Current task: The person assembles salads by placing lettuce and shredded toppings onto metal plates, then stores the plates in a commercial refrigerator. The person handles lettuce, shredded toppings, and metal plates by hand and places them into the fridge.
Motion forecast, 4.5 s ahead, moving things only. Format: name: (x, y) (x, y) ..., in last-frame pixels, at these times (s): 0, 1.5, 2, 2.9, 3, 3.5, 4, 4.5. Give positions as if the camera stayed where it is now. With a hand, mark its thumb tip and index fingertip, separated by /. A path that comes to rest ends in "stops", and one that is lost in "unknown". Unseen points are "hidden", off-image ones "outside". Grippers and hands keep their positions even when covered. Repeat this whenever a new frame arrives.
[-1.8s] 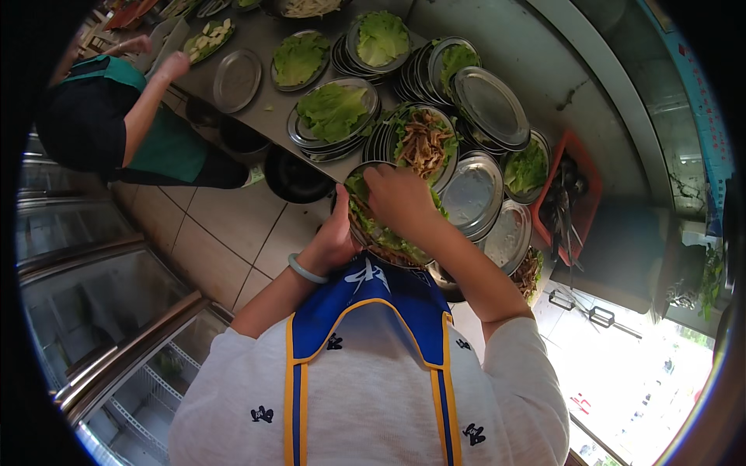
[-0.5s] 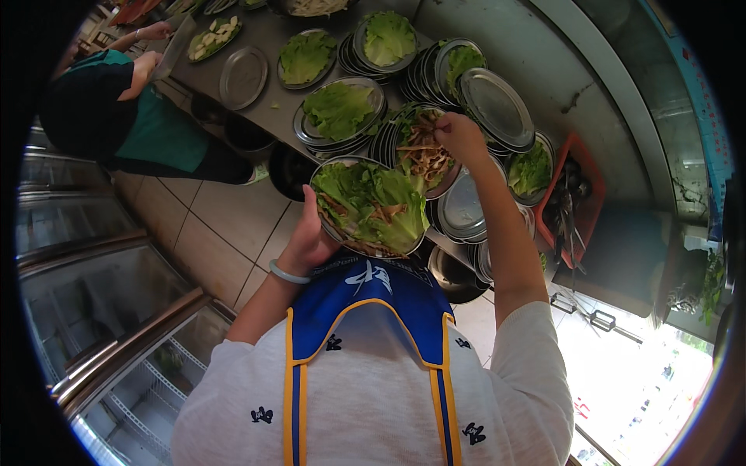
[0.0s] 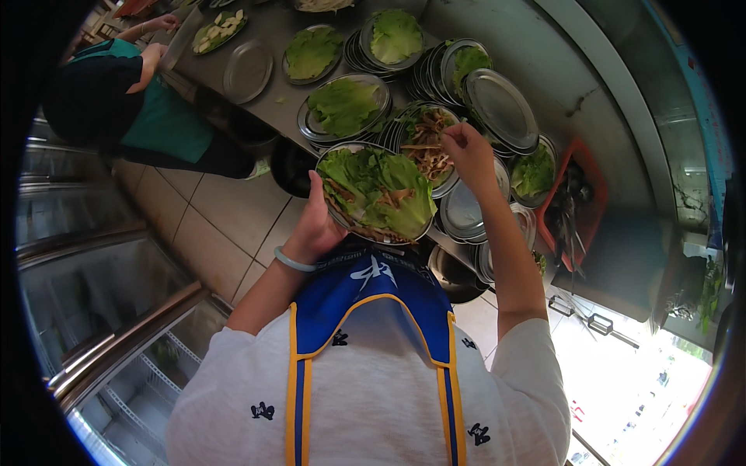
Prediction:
oval metal plate: (374, 193) (375, 196) (376, 198) (382, 199) (383, 199) (386, 201) (390, 202) (396, 201)
bunch of lettuce leaves: (375, 190) (375, 190) (374, 192) (373, 192) (374, 193) (382, 195) (391, 197) (402, 193)
right hand: (444, 138)/(445, 135) (425, 220)/(425, 213) (414, 209)/(419, 202) (403, 207)/(397, 194) (406, 207)/(401, 197) (369, 208)/(376, 201) (440, 153)/(449, 149) (357, 228)/(363, 213)

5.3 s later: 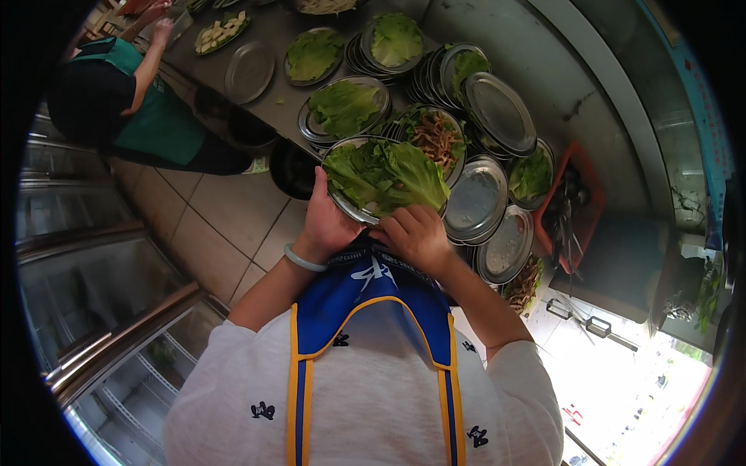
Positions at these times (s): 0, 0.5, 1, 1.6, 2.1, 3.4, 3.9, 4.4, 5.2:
oval metal plate: (379, 189) (373, 187) (370, 189) (374, 198) (364, 204) (215, 191) (281, 26) outside outside
bunch of lettuce leaves: (383, 183) (376, 183) (367, 185) (383, 196) (372, 204) (154, 206) (171, 3) outside outside
right hand: (381, 235)/(388, 225) (455, 129)/(457, 135) (406, 201)/(402, 192) (442, 160)/(446, 153) (406, 221)/(414, 176) (225, 207)/(217, 198) (277, 12)/(267, 12) outside outside

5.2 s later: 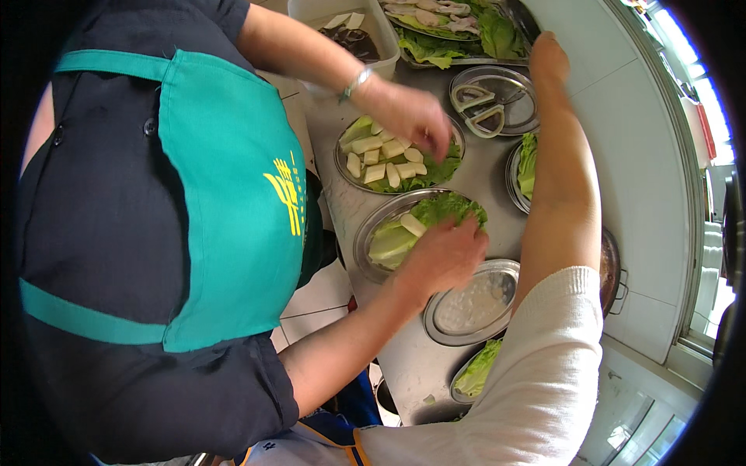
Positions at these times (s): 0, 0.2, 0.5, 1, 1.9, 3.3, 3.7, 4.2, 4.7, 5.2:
oval metal plate: (523, 23) (559, 35) (562, 82) (463, 424) outside outside outside outside outside hidden
left hand: (466, 257)/(468, 242) (394, 220)/(390, 210) (254, 396)/(256, 393) (257, 364)/(263, 362) (369, 434)/(370, 428) (445, 465)/(438, 460) (431, 465)/(434, 457) outside outside outside
right hand: (540, 46)/(551, 38) (564, 62)/(567, 64) (575, 125)/(570, 121) outside outside outside outside outside outside outside

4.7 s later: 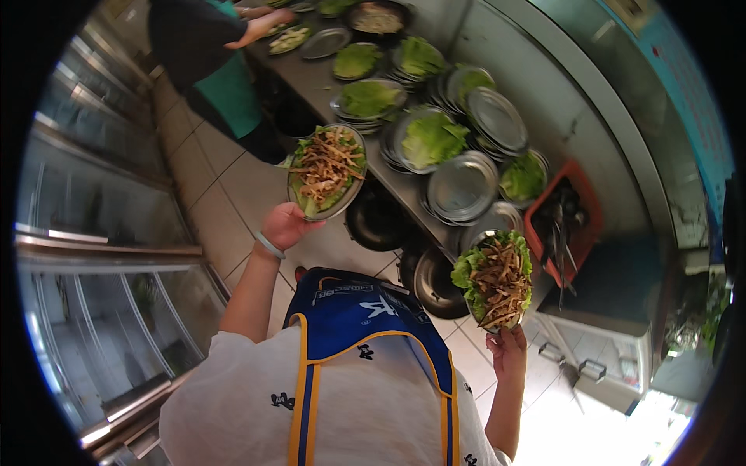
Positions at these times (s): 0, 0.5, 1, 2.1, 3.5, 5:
metal plate of lettuce with light shredded topping: (326, 171) (195, 211) (140, 260) (119, 296) stops
metal plate of lettuce with brown shredded topping: (498, 280) (262, 263) (179, 295) (138, 283) (136, 280) (131, 276)
glass refrigerator door: (111, 338) (111, 338) (111, 338) (111, 338) (38, 253) (50, 237)
left hand: (300, 213)/(318, 200) (210, 244)/(212, 239) (161, 288)/(161, 290) (147, 309)/(147, 298) (134, 309)/(137, 301) (133, 305)/(137, 296)
right hand: (504, 328)/(503, 322) (306, 266)/(303, 261) (196, 265)/(200, 269) (133, 250)/(139, 252) (78, 295)/(75, 302) (73, 222)/(84, 229)

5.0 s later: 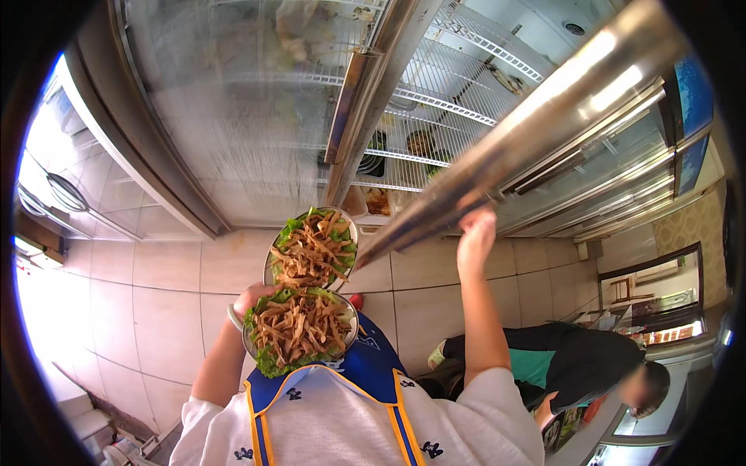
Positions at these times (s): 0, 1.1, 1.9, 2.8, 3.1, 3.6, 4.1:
metal plate of lettuce with light shredded topping: (312, 252) (327, 258) (318, 255) (321, 155) (335, 79) (343, 47) (316, 83)
metal plate of lettuce with brown shredded topping: (301, 327) (301, 317) (309, 311) (337, 294) (343, 289) (344, 289) (329, 311)
glass refrigerator door: (513, 151) (386, 439) stops
left hand: (278, 286)/(293, 286) (290, 269)/(312, 283) (292, 257)/(316, 269) (297, 163)/(324, 162) (319, 92)/(334, 94) (346, 96)/(340, 98) (317, 126)/(314, 128)
right hand: (488, 217)/(467, 219) (381, 354)/(380, 339) (346, 357)/(341, 343) (357, 349)/(354, 334) (354, 347)/(357, 332) (343, 351)/(347, 340) (327, 373)/(335, 360)

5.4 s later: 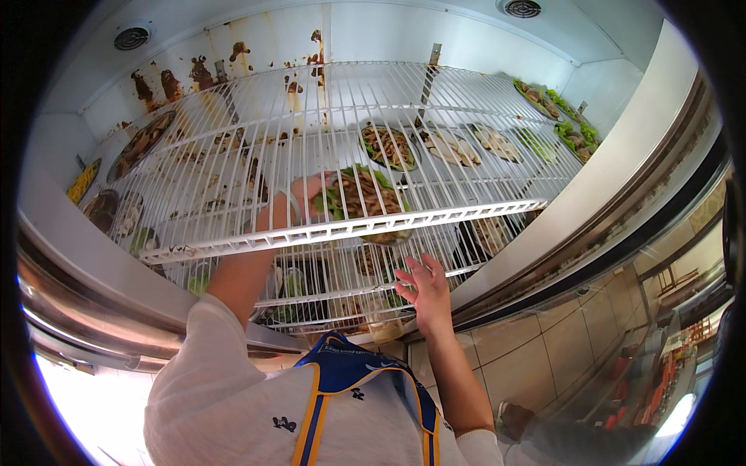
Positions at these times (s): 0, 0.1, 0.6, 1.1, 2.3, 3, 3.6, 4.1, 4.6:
metal plate of lettuce with light shredded topping: (388, 146) (388, 146) (388, 146) (388, 146) (383, 154) (379, 158) (374, 164) stops
metal plate of lettuce with brown shredded topping: (364, 199) (351, 193) (318, 165) (308, 158) stops
glass refrigerator door: (594, 349) (594, 349) (594, 349) (594, 349) (594, 349) (594, 349) (553, 397) (564, 401) (555, 422)
left hand: (302, 173)/(314, 180) (287, 161)/(297, 166) (278, 140)/(277, 142) (288, 145)/(282, 144) (366, 173)/(365, 174) (392, 179)/(391, 172) (365, 424)/(369, 418) (318, 465)/(317, 461) (304, 463)/(308, 455)
right hand: (419, 268)/(420, 256) (417, 270)/(418, 257) (412, 277)/(413, 263) (415, 282)/(416, 269) (486, 363)/(485, 352) unknown

